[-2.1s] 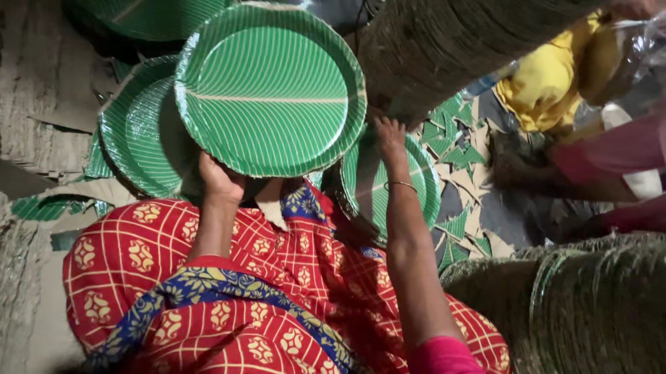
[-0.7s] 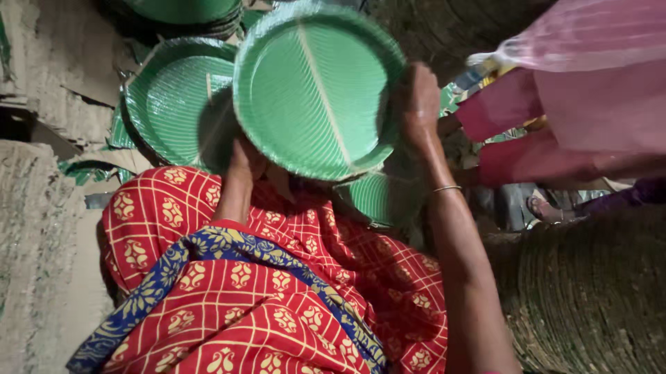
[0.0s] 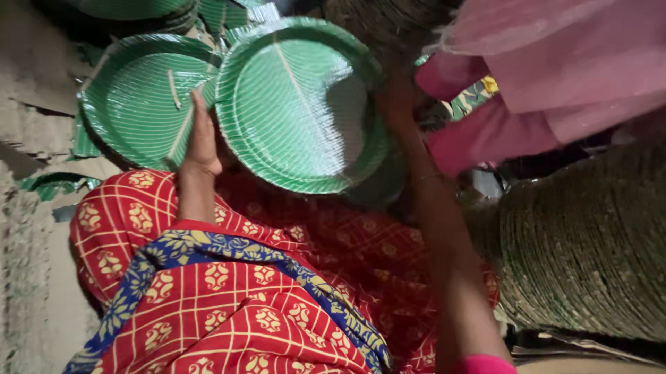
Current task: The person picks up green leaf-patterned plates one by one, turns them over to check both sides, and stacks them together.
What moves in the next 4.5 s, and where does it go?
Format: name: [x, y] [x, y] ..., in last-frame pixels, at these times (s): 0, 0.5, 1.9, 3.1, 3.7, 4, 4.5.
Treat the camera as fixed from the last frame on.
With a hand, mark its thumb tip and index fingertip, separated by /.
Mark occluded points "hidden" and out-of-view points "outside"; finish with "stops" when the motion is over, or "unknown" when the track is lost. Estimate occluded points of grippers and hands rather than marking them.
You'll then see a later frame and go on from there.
stack of green leaf-patterned plates: [300, 108] [288, 81] [225, 46] hidden hidden hidden hidden
green leaf-patterned plate: [302, 105] [287, 80] hidden hidden hidden hidden hidden
left hand: [198, 100]/[216, 91] [221, 104]/[213, 90] [200, 76]/[181, 77] unknown
right hand: [373, 83]/[390, 58] [389, 67]/[396, 50] [378, 137]/[387, 124] [402, 179]/[413, 174] [511, 186]/[524, 176] [513, 195]/[527, 183] [530, 190]/[543, 181]

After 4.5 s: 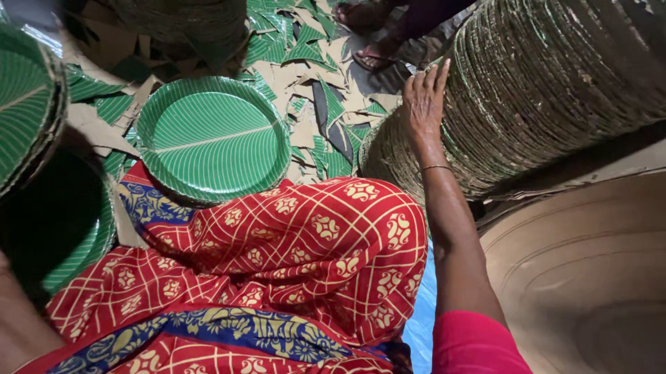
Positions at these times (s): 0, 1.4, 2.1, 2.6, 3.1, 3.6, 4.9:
stack of green leaf-patterned plates: hidden outside [7, 136] [4, 142] outside [11, 146] outside
green leaf-patterned plate: [212, 138] [212, 138] [212, 138] [199, 138] [184, 148] [152, 156] [150, 75]
right hand: [411, 93]/[419, 76] [305, 140]/[315, 122] [288, 131]/[293, 116] [279, 109]/[283, 108] [264, 127]/[261, 115] [204, 198]/[209, 186] [320, 22]/[296, 17]

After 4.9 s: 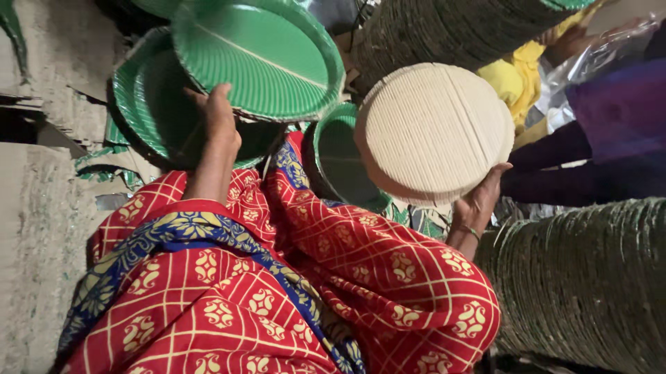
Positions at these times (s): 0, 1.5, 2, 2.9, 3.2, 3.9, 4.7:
stack of green leaf-patterned plates: [260, 59] [230, 58] [242, 67] [277, 65] [270, 91] [301, 123] [276, 85]
green leaf-patterned plate: [435, 132] [229, 55] [238, 66] [270, 64] hidden hidden hidden
green leaf-patterned plate: [343, 161] [343, 161] [341, 171] [546, 177] [347, 128] [300, 116] [268, 83]
left hand: [226, 86]/[187, 89] [201, 89]/[196, 74] [202, 90]/[198, 80] [224, 93]/[228, 83] [260, 107]/[258, 95] [241, 109]/[236, 84] [224, 99]/[211, 66]
right hand: [505, 168]/[488, 152] [411, 124]/[418, 110] [385, 174]/[394, 170] [439, 166]/[454, 160] [407, 156]/[425, 148] [396, 155]/[403, 150] [393, 173]/[402, 168]

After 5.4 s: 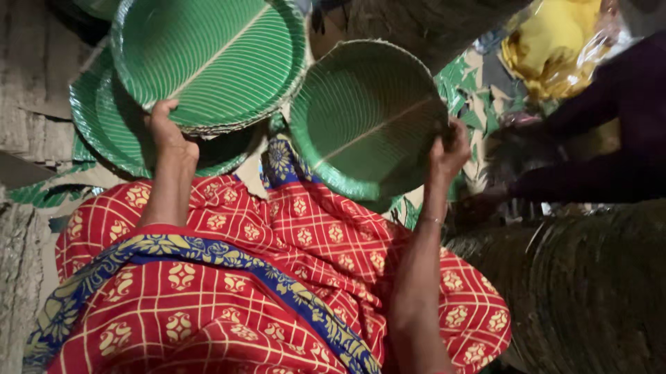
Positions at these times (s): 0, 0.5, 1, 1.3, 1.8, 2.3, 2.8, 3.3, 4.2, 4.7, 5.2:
stack of green leaf-patterned plates: [210, 57] [179, 49] [255, 75] [297, 90] [252, 68] [221, 70] [195, 71] [228, 78] [285, 91] [242, 74] [244, 73]
green leaf-patterned plate: [210, 52] [180, 46] [258, 72] hidden hidden hidden hidden hidden hidden hidden hidden
green leaf-patterned plate: [369, 121] [371, 116] [423, 31] [319, 62] [249, 64] [215, 64] [192, 67] [224, 76] hidden hidden hidden
green leaf-patterned plate: hidden [353, 166] [353, 166] [353, 166] [353, 166] [343, 150] [349, 84] [317, 8] [267, 66] [225, 64] [218, 66]
left hand: [173, 101]/[161, 91] [164, 109]/[151, 104] [208, 92]/[212, 82] [215, 83]/[222, 72] [202, 97]/[182, 74] [181, 101]/[165, 94] [175, 105]/[139, 116] [192, 103]/[178, 91] [221, 86]/[226, 71] [197, 101]/[182, 92] [200, 103]/[191, 96]
right hand: [436, 132]/[444, 118] [448, 139]/[452, 143] [485, 97]/[521, 96] [401, 90]/[422, 71] [359, 79]/[365, 54] [343, 107]/[332, 101] [433, 29]/[431, 32] outside [358, 62]/[364, 46] [337, 125]/[322, 105] [332, 122]/[326, 112]

